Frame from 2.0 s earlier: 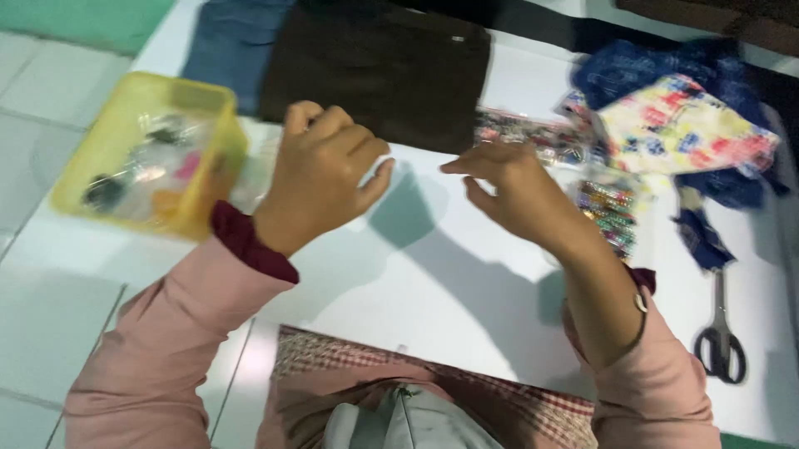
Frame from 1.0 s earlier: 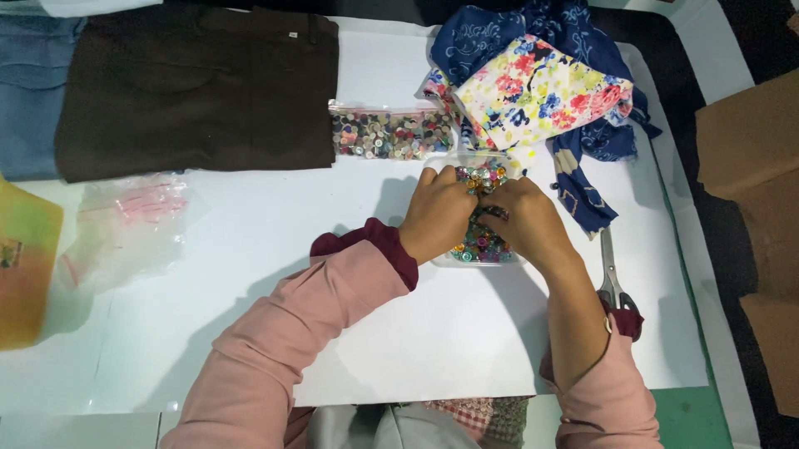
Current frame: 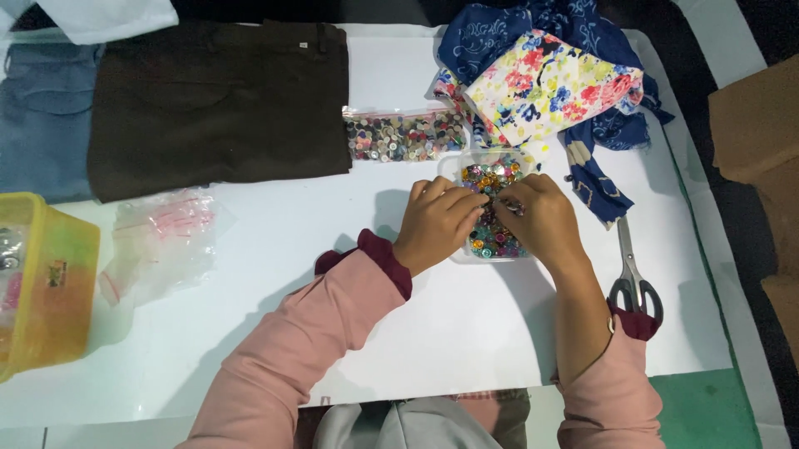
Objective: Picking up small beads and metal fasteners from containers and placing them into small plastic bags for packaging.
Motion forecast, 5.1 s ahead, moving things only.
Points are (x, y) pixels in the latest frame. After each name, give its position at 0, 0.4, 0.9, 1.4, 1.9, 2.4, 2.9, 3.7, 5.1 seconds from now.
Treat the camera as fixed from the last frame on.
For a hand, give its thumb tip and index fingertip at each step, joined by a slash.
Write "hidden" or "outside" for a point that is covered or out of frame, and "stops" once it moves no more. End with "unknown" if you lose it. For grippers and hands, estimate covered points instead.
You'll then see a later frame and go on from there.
teal bead: hidden hidden hidden hidden hidden hidden (418, 214) (367, 218) (373, 215)
left hand: (481, 210)/(484, 200) (391, 206)/(398, 196) (365, 206)/(369, 201) (372, 210)/(378, 193) (472, 225)/(478, 220) (475, 216)/(471, 226) (416, 220)/(414, 212) (365, 224)/(362, 217) (464, 209)/(465, 203)
right hand: (499, 206)/(501, 195) (413, 226)/(412, 220) (386, 205)/(383, 200) (397, 212)/(390, 195) (505, 208)/(497, 201) (501, 217)/(497, 206) (502, 212)/(503, 205) (471, 205)/(468, 196) (481, 204)/(476, 181)

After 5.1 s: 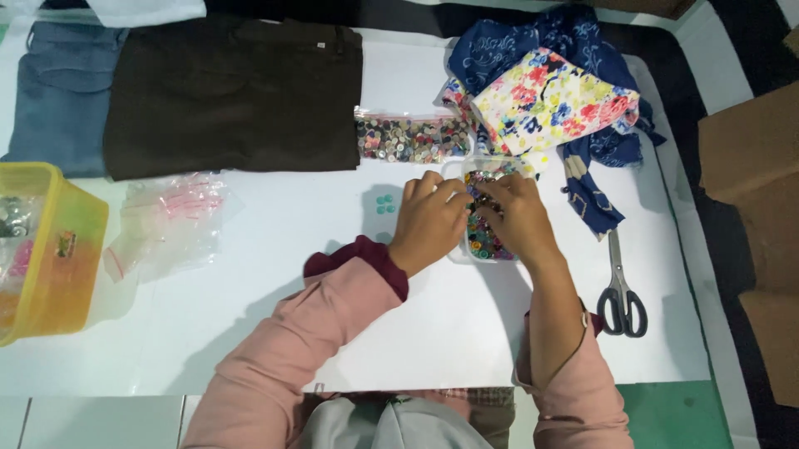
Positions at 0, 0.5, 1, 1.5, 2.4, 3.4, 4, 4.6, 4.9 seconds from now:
teal bead: hidden hidden hidden hidden hidden (414, 226) (378, 216) stops
teal bead: hidden hidden hidden hidden hidden (429, 219) (388, 215) stops
left hand: (468, 208)/(469, 203) (476, 206)/(478, 206) (483, 193)/(491, 180) (506, 214)/(507, 209) (503, 214)/(507, 211) (410, 230)/(409, 226) (374, 227)/(372, 219) (403, 237)/(409, 228) (464, 235)/(465, 233)
right hand: (484, 206)/(479, 183) (508, 207)/(499, 199) (515, 192)/(503, 180) (523, 217)/(519, 205) (527, 205)/(526, 196) (435, 218)/(435, 225) (395, 223)/(393, 214) (441, 214)/(438, 205) (509, 222)/(506, 213)

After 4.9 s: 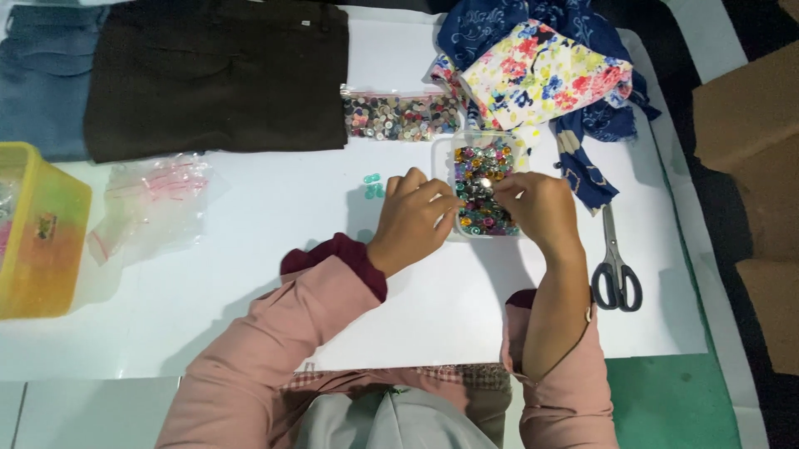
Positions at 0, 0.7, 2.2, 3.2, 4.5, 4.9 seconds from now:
small clear zip bag: (111, 237) (111, 237) (111, 237) (111, 237) (91, 253) (189, 245)
teal bead: hidden hidden (373, 208) (357, 204) stops
left hand: (454, 210)/(456, 208) (462, 200)/(462, 208) (366, 211)/(369, 209) (256, 232)/(249, 210) (89, 258)/(29, 239) (149, 240)/(121, 219)
right hand: (501, 197)/(498, 188) (493, 213)/(488, 200) (385, 210)/(392, 202) (323, 253)/(321, 248) (120, 229)/(94, 229) (231, 226)/(218, 222)

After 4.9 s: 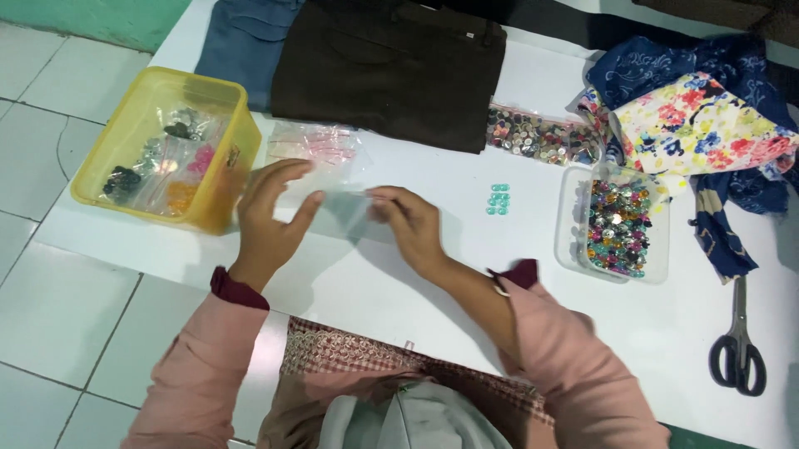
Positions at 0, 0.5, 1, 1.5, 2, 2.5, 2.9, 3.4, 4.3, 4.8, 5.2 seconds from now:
small clear zip bag: (340, 207) (484, 206) (481, 187) (492, 210) (497, 206) (481, 186) stops
left hand: (323, 192)/(312, 168) (499, 191)/(502, 182) (480, 187)/(470, 184) (483, 210)/(487, 210) (498, 208)/(511, 187) (500, 194)/(489, 165) (503, 197)/(496, 169) (499, 199)/(497, 168) (503, 202)/(506, 167) (502, 198)/(502, 159) (503, 199)/(501, 159)
right hand: (380, 200)/(370, 193) (513, 191)/(497, 197) (507, 198)/(508, 177) (500, 204)/(498, 194) (499, 200)/(498, 198) (520, 190)/(508, 176) (516, 194)/(502, 188) (518, 196)/(508, 190) (518, 183)/(523, 167) (506, 216)/(512, 203) (515, 213)/(514, 204)

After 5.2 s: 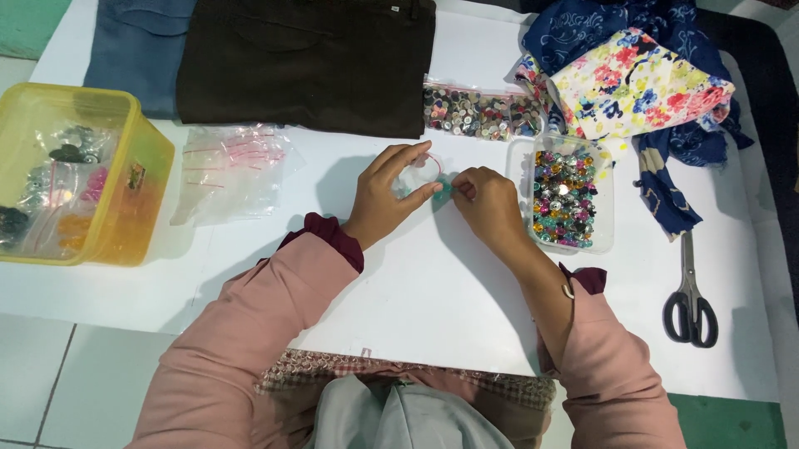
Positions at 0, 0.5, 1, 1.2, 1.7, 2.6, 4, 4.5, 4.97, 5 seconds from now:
small clear zip bag: (419, 176) (424, 179) (423, 178) (417, 176) (418, 176) (424, 188) (425, 194) (418, 205) stops
left hand: (438, 183)/(430, 142) (442, 192)/(432, 140) (442, 189)/(429, 138) (437, 182)/(419, 131) (439, 183)/(422, 132) (444, 199)/(436, 143) (449, 204)/(441, 150) (421, 180)/(432, 151) (429, 181)/(438, 171) (429, 182)/(437, 175)
right hand: (460, 194)/(457, 185) (453, 172)/(452, 169) (473, 164)/(460, 145) (450, 187)/(433, 156) (457, 189)/(445, 155) (443, 180)/(446, 155) (449, 176)/(452, 169) (438, 187)/(436, 183) (443, 181)/(448, 173) (444, 180)/(450, 171)

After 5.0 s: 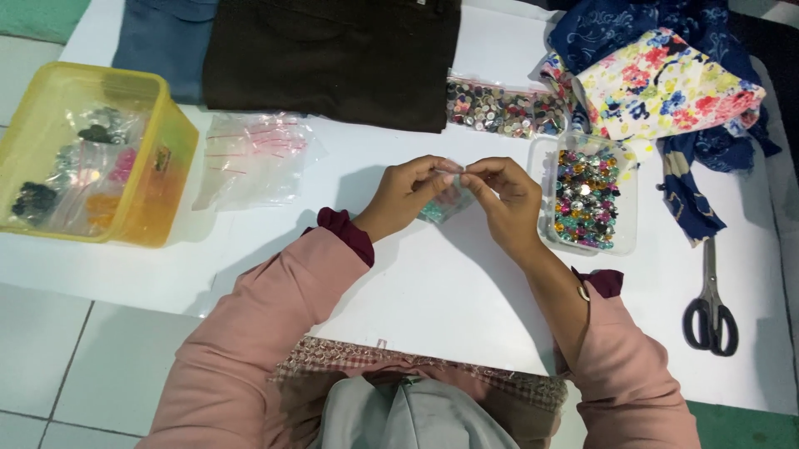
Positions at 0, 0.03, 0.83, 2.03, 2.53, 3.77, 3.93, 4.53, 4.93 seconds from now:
small clear zip bag: (443, 198) (444, 197) (238, 188) (125, 123) (125, 123) hidden hidden hidden hidden
left hand: (451, 175)/(461, 165) (452, 176)/(460, 169) (212, 182)/(210, 179) (54, 108)/(60, 78) (328, 104)/(329, 60) (570, 182)/(567, 193) (578, 181)/(577, 183) (462, 163)/(472, 153) (453, 160)/(460, 160)
right hand: (465, 176)/(470, 167) (466, 175)/(473, 166) (239, 162)/(248, 159) (125, 67)/(121, 81) (473, 99)/(475, 86) (607, 197)/(604, 189) (604, 197)/(604, 189) (522, 198)/(519, 203) (477, 168)/(478, 170)

